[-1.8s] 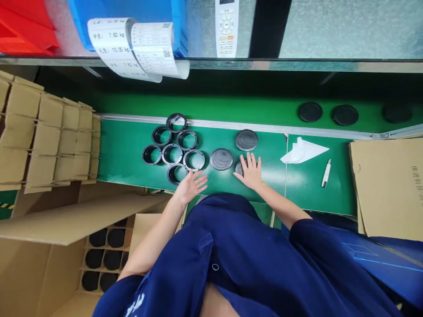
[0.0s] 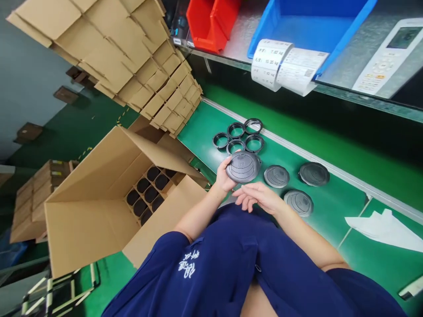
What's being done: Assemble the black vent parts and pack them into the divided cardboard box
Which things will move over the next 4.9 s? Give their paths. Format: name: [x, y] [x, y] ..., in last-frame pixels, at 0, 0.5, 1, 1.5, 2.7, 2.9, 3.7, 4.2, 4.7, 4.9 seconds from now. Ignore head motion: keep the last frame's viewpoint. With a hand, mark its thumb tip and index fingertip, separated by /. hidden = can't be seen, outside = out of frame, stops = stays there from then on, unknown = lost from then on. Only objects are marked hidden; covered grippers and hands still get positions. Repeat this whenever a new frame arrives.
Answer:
black round vent cover: [243, 166] [236, 178] [237, 173] [245, 163] [256, 169] stops
black round vent cover: outside outside outside outside outside outside [249, 162] [237, 169] [233, 168] [247, 138]
left hand: [232, 157]/[241, 150] [223, 160]/[239, 160] [222, 157]/[238, 158] [225, 164]/[237, 169] [248, 164]/[252, 165] [255, 164]/[259, 164] [231, 147]/[251, 146] [221, 154]/[243, 157] [227, 154]/[241, 159] [223, 149]/[235, 154]
right hand: [243, 183]/[235, 191] [243, 171]/[236, 172] [244, 173]/[237, 165] [237, 173]/[245, 155] unknown

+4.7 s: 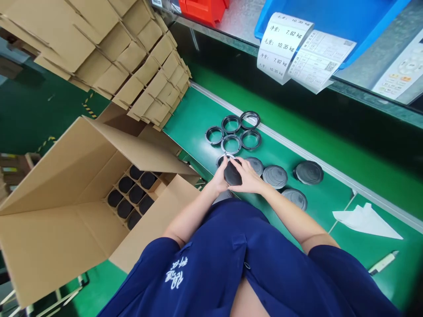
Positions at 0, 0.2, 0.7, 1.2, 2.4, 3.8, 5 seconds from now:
black round vent cover: [233, 173] [247, 139] [236, 153] [246, 159] [257, 137] [258, 147] [258, 147]
black round vent cover: outside outside outside outside outside [332, 146] [226, 170]
left hand: [225, 156]/[240, 162] [221, 150]/[233, 155] [224, 138]/[238, 137] [232, 141]/[250, 143] [225, 152]/[233, 154] [322, 164]/[319, 149] [205, 164]/[227, 166]
right hand: [230, 187]/[231, 157] [237, 150]/[248, 130] [241, 150]/[234, 146] [264, 156]/[248, 150] [249, 136]/[254, 125] [392, 165]/[384, 163] [233, 167]/[224, 167]

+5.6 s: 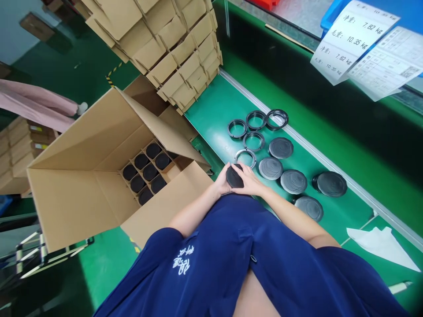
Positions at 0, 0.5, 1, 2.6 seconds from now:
black round vent cover: [270, 168] [270, 168] [270, 168] [183, 164]
black round vent cover: [235, 177] [242, 161] [244, 159] [166, 172]
black vent ring: [269, 171] [269, 171] [269, 171] [178, 166]
black vent ring: [245, 159] [245, 159] [245, 159] [172, 174]
left hand: [230, 163]/[242, 169] [214, 168]/[221, 170] [240, 159]/[233, 151] [170, 178]/[166, 165]
right hand: [232, 188]/[233, 163] [231, 161]/[236, 145] [253, 150]/[257, 139] [174, 173]/[178, 156]

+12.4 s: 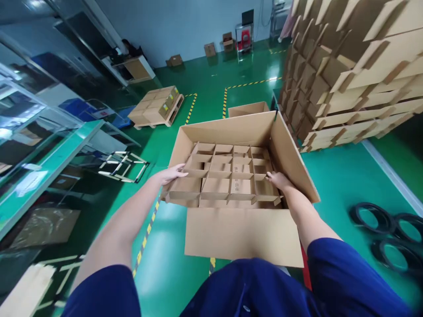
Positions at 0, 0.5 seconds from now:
cardboard divider grid: [226, 174] [237, 180]
right hand: [272, 179]/[269, 178] [273, 184]/[271, 188]

